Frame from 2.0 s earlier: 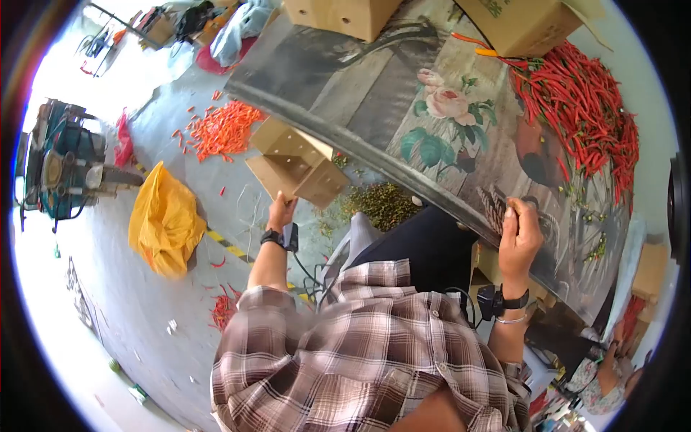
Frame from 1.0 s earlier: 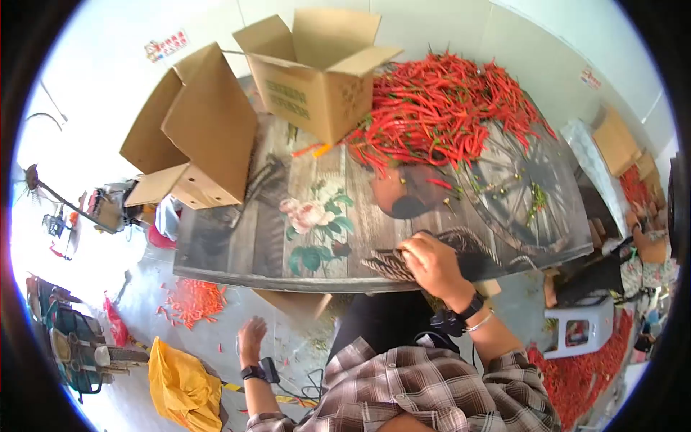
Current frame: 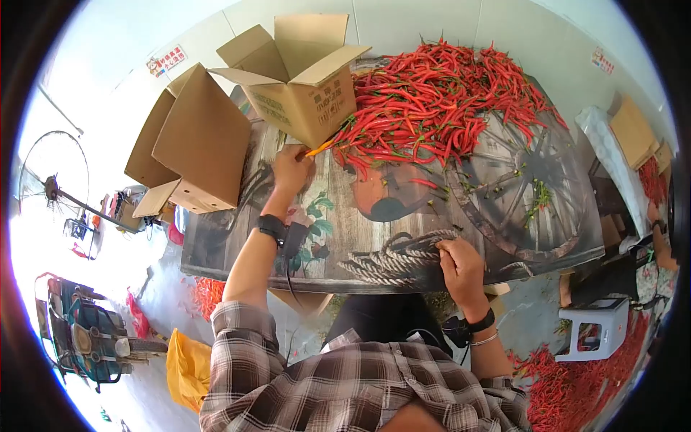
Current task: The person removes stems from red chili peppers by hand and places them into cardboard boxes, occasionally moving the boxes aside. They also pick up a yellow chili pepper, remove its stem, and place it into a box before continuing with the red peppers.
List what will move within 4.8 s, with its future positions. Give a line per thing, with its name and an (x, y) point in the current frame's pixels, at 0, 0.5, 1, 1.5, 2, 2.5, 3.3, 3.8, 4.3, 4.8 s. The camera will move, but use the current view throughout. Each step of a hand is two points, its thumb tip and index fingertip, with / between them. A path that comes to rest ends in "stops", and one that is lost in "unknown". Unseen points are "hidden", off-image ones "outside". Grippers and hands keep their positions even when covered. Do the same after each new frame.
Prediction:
open printed cardboard box: (295, 86) (295, 86) (294, 79) (289, 84) (281, 97) (283, 98) (278, 90) stops
yellow chili pepper: (321, 148) (348, 171) (344, 177) (344, 177) (344, 177) (344, 177) (344, 177) (338, 175) (360, 163) (423, 184)
orange chili pepper: (331, 170) (331, 170) (331, 170) (331, 170) (331, 170) (331, 170) (331, 170) (331, 170) (348, 188) (415, 206)
left hand: (314, 160)/(309, 151) (339, 184)/(337, 169) (297, 98)/(300, 69) (275, 129)/(284, 103) (244, 116)/(248, 94) (253, 108)/(254, 91) (324, 192)/(313, 167) (333, 192)/(326, 186) (347, 177)/(353, 180) (409, 202)/(418, 198)
right hand: (446, 252)/(444, 246) (447, 252)/(443, 246) (445, 252)/(442, 246) (443, 250)/(441, 244) (460, 248)/(459, 241) (543, 252)/(536, 248) (539, 247)/(534, 243) (538, 248)/(535, 243) (534, 247)/(530, 242) (422, 209)/(421, 203)

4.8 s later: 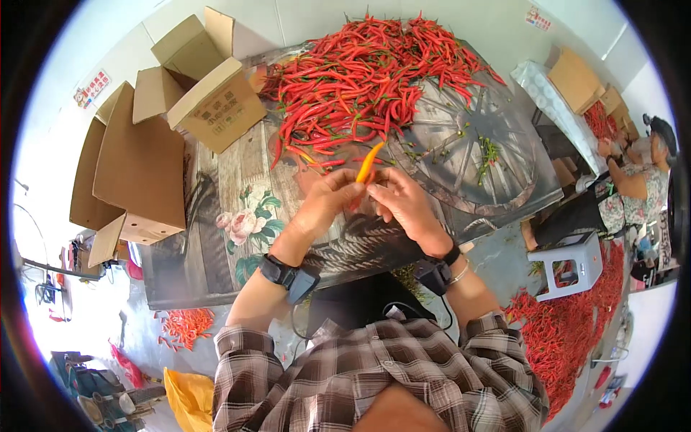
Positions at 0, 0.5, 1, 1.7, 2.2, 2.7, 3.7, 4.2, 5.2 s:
yellow chili pepper: (368, 162) (366, 166) (393, 175) (405, 174) (400, 168) (416, 175) (386, 169) (394, 174) (519, 229)
orange chili pepper: (365, 186) (372, 179) (395, 184) (408, 187) (400, 187) (411, 194) (381, 182) (385, 184) (517, 242)
red-orange chili pepper: (308, 158) (308, 158) (325, 154) (353, 149) (379, 179) (408, 176) (375, 180) (384, 170) (518, 224)
left hand: (358, 183)/(366, 177) (359, 188)/(365, 186) (318, 163)/(320, 156) (331, 158)/(330, 146) (371, 184)/(373, 154) (378, 194)/(380, 176) (374, 195)/(368, 181) (375, 194)/(375, 171) (366, 186)/(369, 180)
right hand: (374, 187)/(370, 182) (376, 166)/(373, 166) (397, 166)/(389, 172) (405, 178)/(397, 172) (391, 178)/(387, 173) (419, 170)/(406, 168) (410, 162)/(373, 155) (417, 165)/(386, 160) (538, 229)/(527, 213)

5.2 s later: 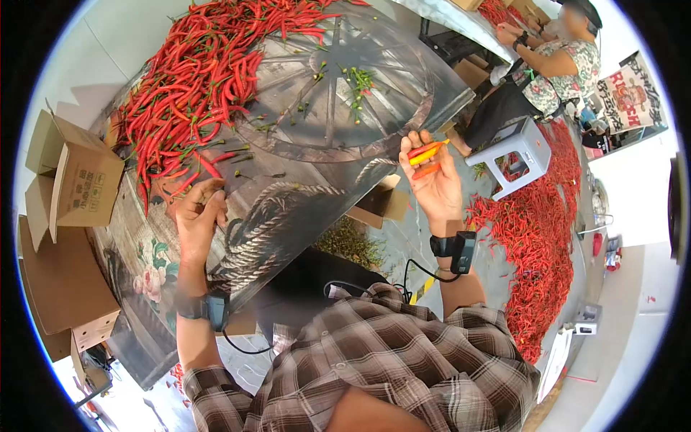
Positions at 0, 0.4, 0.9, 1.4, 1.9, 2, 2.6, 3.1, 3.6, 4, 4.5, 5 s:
yellow chili pepper: (425, 154) (439, 172) (421, 211) (384, 190) hidden hidden hidden hidden hidden hidden hidden hidden
orange chili pepper: (426, 171) (438, 183) (417, 218) (382, 198) hidden hidden hidden hidden hidden hidden hidden hidden
red-orange chili pepper: (422, 149) (437, 166) (414, 212) hidden hidden hidden hidden hidden hidden hidden hidden hidden
bunch of red chili peppers: hidden hidden hidden hidden hidden hidden hidden (160, 204) (169, 196) (158, 202) (143, 212) (153, 198)
red chili pepper: hidden hidden hidden hidden hidden hidden (205, 169) (198, 175) (168, 204) hidden hidden hidden
left hand: (221, 192)/(223, 182) (222, 193)/(224, 184) (265, 212)/(262, 191) (316, 240)/(320, 193) (310, 231)/(309, 204) (290, 218)/(287, 212) (123, 200)/(139, 222) (149, 193)/(164, 188) (153, 188)/(169, 189) (145, 190)/(158, 199) (136, 200)/(143, 201) (154, 191)/(162, 189)
right hand: (449, 146)/(426, 134) (455, 161)/(439, 153) (422, 202)/(417, 202) (395, 188)/(393, 189) (441, 165)/(433, 170) (456, 156)/(446, 162) (230, 182)/(233, 173) (211, 159)/(217, 150) (179, 205)/(172, 182) (157, 232)/(154, 221) (192, 185)/(190, 175) (182, 177)/(183, 170)

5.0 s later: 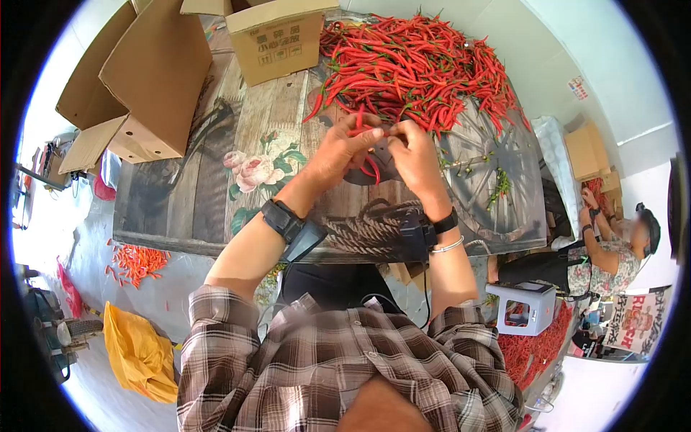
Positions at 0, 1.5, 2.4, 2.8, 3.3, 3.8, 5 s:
bunch of red chili peppers: (360, 125) (380, 145) (370, 141) (351, 138) (368, 138) (367, 133) (336, 115)
red chili pepper: hidden hidden (412, 151) (410, 154) (389, 142) (388, 153) hidden
left hand: (371, 123)/(373, 128) (388, 150)/(389, 159) (379, 140)/(385, 146) (367, 127)/(366, 130) (386, 141)/(386, 146) (381, 133)/(378, 146) (360, 114)/(359, 125)
right hand: (394, 138)/(395, 134) (395, 135)/(395, 143) (451, 150)/(444, 149) (420, 162)/(425, 154) (396, 160)/(398, 141) (387, 163)/(395, 144) (412, 158)/(415, 147)

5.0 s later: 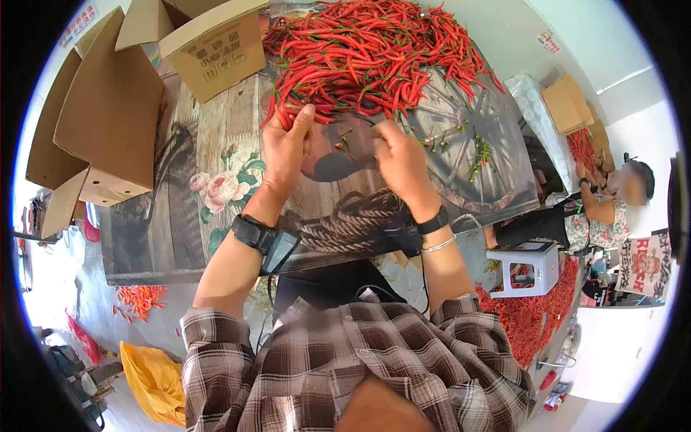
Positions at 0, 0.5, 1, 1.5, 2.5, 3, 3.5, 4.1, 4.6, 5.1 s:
bunch of red chili peppers: (286, 117) (286, 118) (296, 134) (323, 136) (310, 132) (306, 134) (309, 126) (322, 141) (314, 146) (314, 130)
red chili pepper: hidden hidden (375, 111) (348, 133) hidden hidden hidden hidden hidden hidden
long red chili pepper: hidden hidden hidden hidden hidden (366, 126) (336, 123) (332, 113) (350, 119) (341, 120)
left hand: (311, 110)/(312, 121) (304, 107)/(303, 121) (295, 109)/(304, 118) (340, 129)/(347, 129) (314, 113)/(322, 121) (320, 119)/(323, 125) (327, 120)/(328, 129) (340, 134)/(349, 145) (328, 122)/(342, 131) (336, 130)/(341, 130)
right hand: (378, 144)/(378, 131) (416, 151)/(414, 140) (398, 110)/(407, 113) (361, 153)/(375, 150) (400, 117)/(404, 115) (376, 133)/(384, 130) (346, 138)/(351, 132) (358, 120)/(350, 112) (378, 120)/(370, 122) (347, 140)/(340, 141)

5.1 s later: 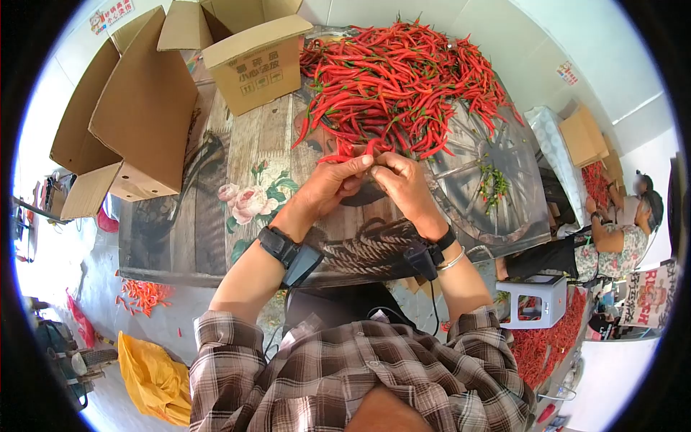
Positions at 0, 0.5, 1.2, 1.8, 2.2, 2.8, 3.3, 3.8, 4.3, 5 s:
open printed cardboard box: (246, 54) (246, 54) (246, 24) (259, 33) (266, 28) (260, 35) (245, 32) (242, 31) (242, 21) (248, 23)
bunch of red chili peppers: (345, 157) (369, 159) hidden hidden hidden hidden hidden hidden hidden hidden
long red chili pepper: (371, 149) (388, 126) hidden hidden hidden hidden hidden hidden hidden hidden
left hand: (367, 159)/(371, 158) (389, 163)/(379, 142) (280, 81)/(263, 50) (261, 59)/(260, 39) (268, 43)/(270, 14) (265, 47)/(283, 9) (232, 25)/(257, 0) (232, 18)/outside (226, 27)/outside (232, 47)/(251, 12)
right hand: (376, 169)/(369, 168) (408, 172)/(405, 180) (434, 183)/(433, 191) (456, 185)/(453, 193) (488, 182)/(490, 170) (426, 159)/(421, 144) (429, 156)/(426, 141) (428, 122)/(426, 110) (268, 103)/(262, 93) (348, 130)/(348, 126)

